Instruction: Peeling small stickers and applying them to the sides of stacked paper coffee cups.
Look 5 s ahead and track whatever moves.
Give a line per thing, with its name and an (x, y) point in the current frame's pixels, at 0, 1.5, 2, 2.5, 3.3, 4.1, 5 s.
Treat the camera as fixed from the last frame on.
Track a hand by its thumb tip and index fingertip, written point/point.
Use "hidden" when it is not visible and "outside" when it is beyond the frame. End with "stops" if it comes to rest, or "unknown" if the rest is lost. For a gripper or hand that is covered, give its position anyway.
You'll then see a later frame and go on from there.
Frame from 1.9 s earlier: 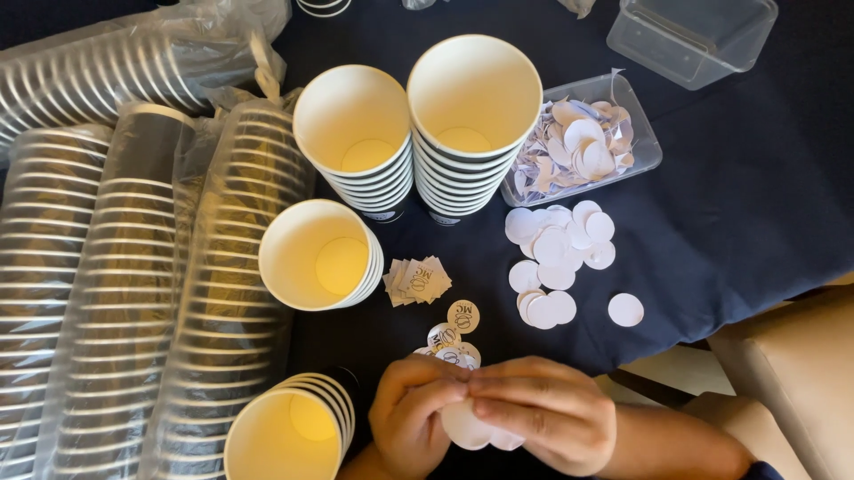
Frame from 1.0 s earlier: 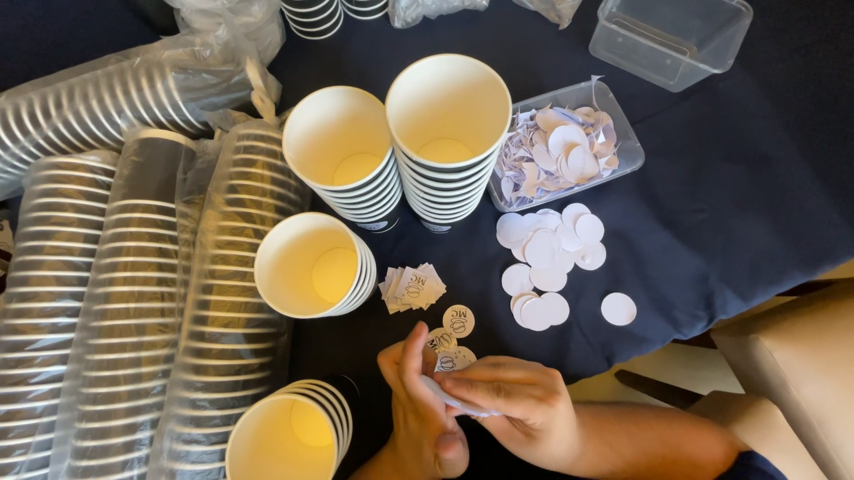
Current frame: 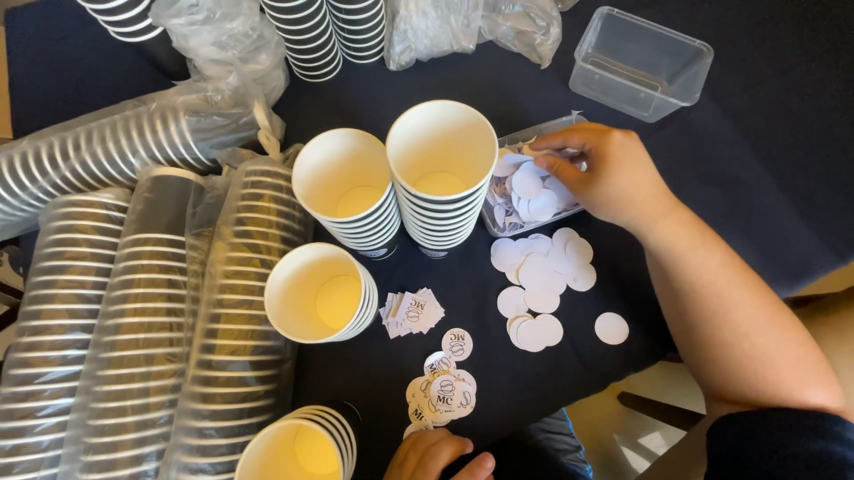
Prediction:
bunch of white round sticker backings: (531, 187) (548, 181) hidden hidden hidden hidden hidden
large bunch of white round sticker backings: (543, 263) (543, 263) (487, 271) (541, 262) (439, 438) (444, 426) (445, 406)
left hand: (495, 470)/(488, 449) (494, 461)/(501, 438) (493, 463)/(502, 439) (484, 453)/(496, 434) (421, 394)/(436, 346) (423, 381)/(456, 346) (452, 415)/(478, 367)
right hand: (540, 158)/(531, 146) (489, 326)/(488, 257) (519, 285)/(490, 261) (544, 267)/(533, 245) (455, 444)/(420, 404) (452, 469)/(439, 414) (454, 434)/(449, 407)

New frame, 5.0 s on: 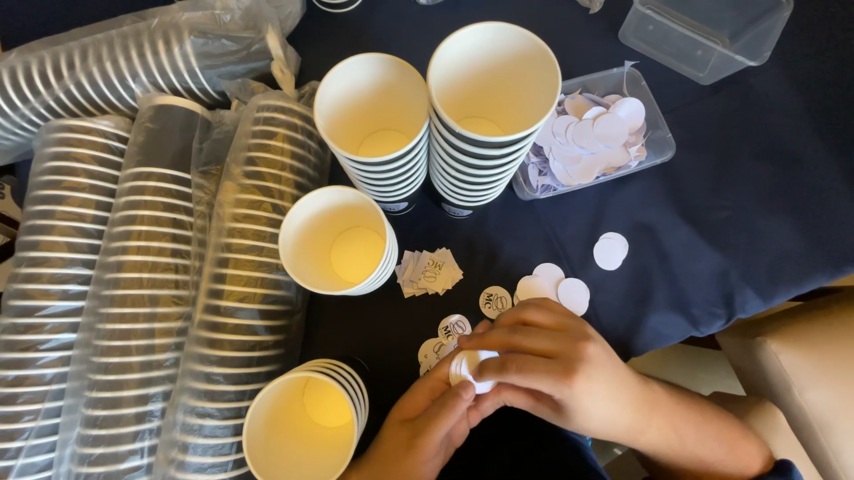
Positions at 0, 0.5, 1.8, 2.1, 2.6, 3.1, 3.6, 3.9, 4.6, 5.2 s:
large bunch of white round sticker backings: (472, 371) (473, 372) (521, 451) (523, 450) (534, 453) (502, 447) (502, 453) (508, 453) (503, 376) (516, 364)
left hand: (472, 380)/(499, 333) (481, 375)/(498, 356) outside/(495, 463) (485, 473)/(500, 458) (518, 466)/(510, 430) outside/(496, 462) outside/(482, 468) (475, 479)/(487, 468) (483, 392)/(474, 364) (490, 383)/(489, 359)
right hand: (475, 400)/(472, 371) (486, 391)/(486, 343) (551, 451)/(545, 450) (561, 458)/(556, 456) (539, 447)/(539, 438) (510, 461)/(515, 462) (522, 475)/(521, 462) (538, 473)/(537, 460) (513, 382)/(501, 376) (491, 373)/(490, 361)

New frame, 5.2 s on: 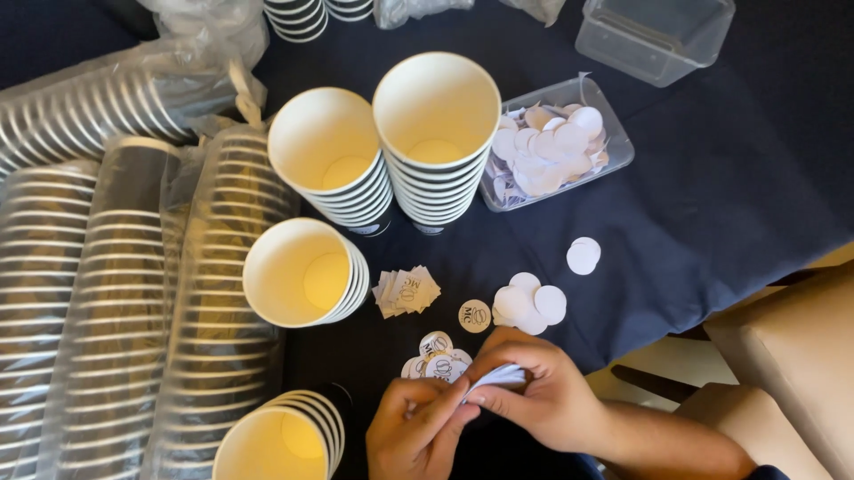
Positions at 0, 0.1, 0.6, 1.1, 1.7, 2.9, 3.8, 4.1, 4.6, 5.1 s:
large bunch of white round sticker backings: (495, 381) (488, 379) (544, 135) (524, 128) (526, 134) hidden hidden hidden hidden hidden
small bunch of white round sticker backings: (530, 303) (530, 303) (530, 303) (530, 303) (530, 303) (510, 311) (489, 359) (481, 355) (482, 361) (487, 366)
left hand: (471, 403)/(466, 379) (490, 411)/(451, 372) (511, 452)/(528, 455) (505, 439)/(531, 444) (502, 434)/(536, 439) (507, 436)/(533, 439) (465, 381)/(462, 370) (447, 381)/(444, 362) (456, 385)/(443, 371) (465, 392)/(454, 373)
right hand: (469, 393)/(468, 380) (471, 388)/(468, 382) (537, 144)/(528, 116) (557, 125)/(541, 118) (570, 133)/(601, 129) (535, 326)/(514, 304) (494, 364)/(479, 350) (491, 357)/(473, 338) (489, 370)/(477, 347) (489, 387)/(483, 355)

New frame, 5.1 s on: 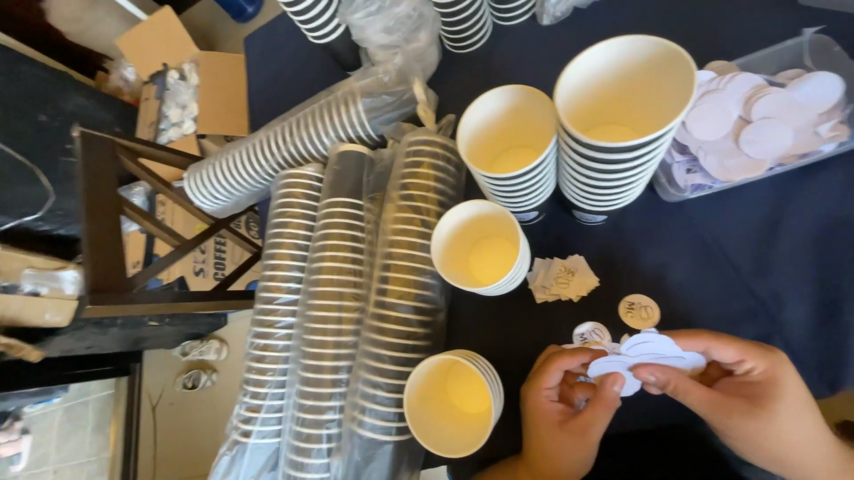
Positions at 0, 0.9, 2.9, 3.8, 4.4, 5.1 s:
small bunch of white round sticker backings: (643, 360) (631, 382) hidden hidden hidden hidden
short stack of black paper cups: (452, 403) (452, 403) (452, 403) (457, 383) stops
left hand: (616, 377)/(604, 357) (606, 379)/(607, 378) (509, 459)/(462, 458) (496, 408)/(426, 370) (501, 407)/(428, 369) (509, 448)/(435, 448)
right hand: (645, 381)/(639, 347) (644, 383)/(632, 374) (637, 319)/(644, 265) (622, 319)/(636, 305) (628, 315)/(645, 310) (636, 324)/(633, 311)

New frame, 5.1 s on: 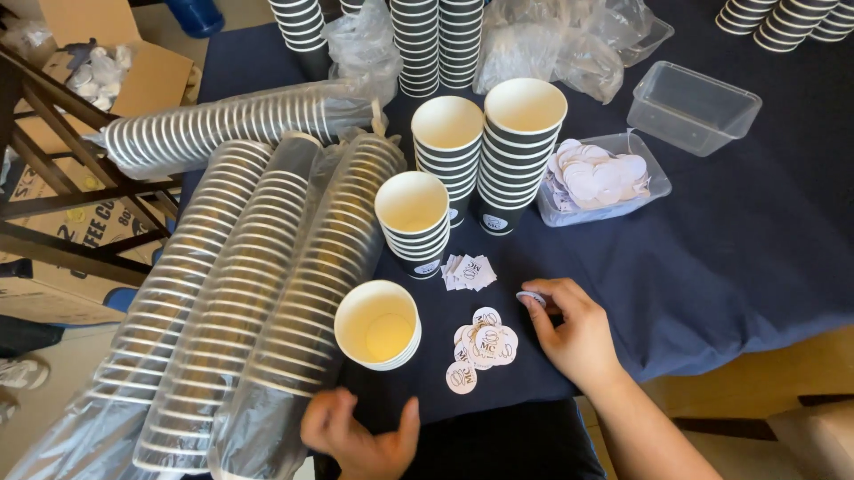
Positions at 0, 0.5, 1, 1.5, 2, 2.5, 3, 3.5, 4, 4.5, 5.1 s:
round MC logo sticker: (531, 297) (475, 361) (466, 368) (468, 374) (469, 378) stops
left hand: (413, 405)/(344, 395) (465, 369)/(463, 363) (458, 368)/(458, 364) (454, 369)/(456, 366) (454, 368)/(456, 367) (456, 367)/(457, 368) (460, 371)/(460, 369) stops
right hand: (526, 300)/(524, 290) (476, 366)/(476, 350) (472, 372)/(466, 362) (468, 377)/(466, 370) (468, 383)/(465, 374) (468, 384)/(464, 373) (476, 380)/(477, 373) (476, 383)/(477, 379) stops

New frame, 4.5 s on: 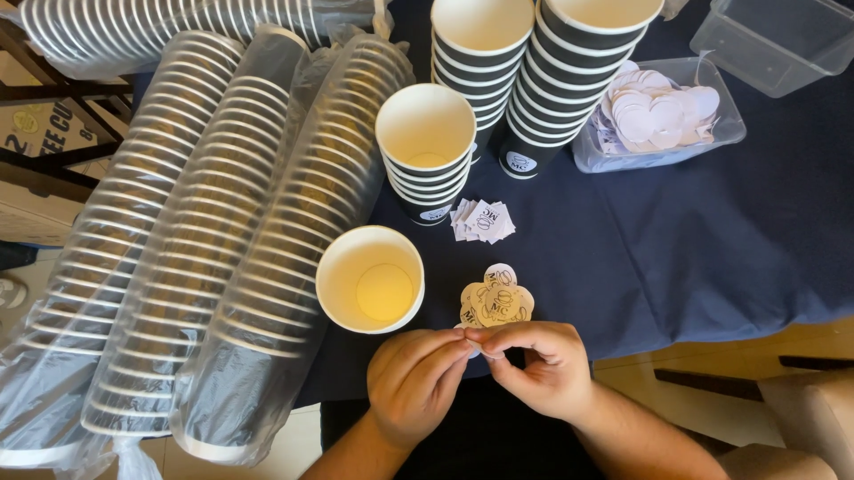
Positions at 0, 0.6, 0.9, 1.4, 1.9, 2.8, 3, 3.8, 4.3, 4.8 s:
round MC logo sticker: (482, 347) (477, 351) (476, 350) (476, 352) (476, 355) (475, 351) (476, 352) (493, 349) (497, 338) (493, 341)
right hand: (486, 352)/(488, 348) (484, 357)/(486, 356) (482, 360)/(485, 356) (482, 361)/(484, 357) (484, 364)/(486, 360) (482, 363)/(483, 359) (482, 363)/(484, 359) (507, 346)/(505, 335) (496, 338)/(486, 315) (489, 341)/(480, 317)

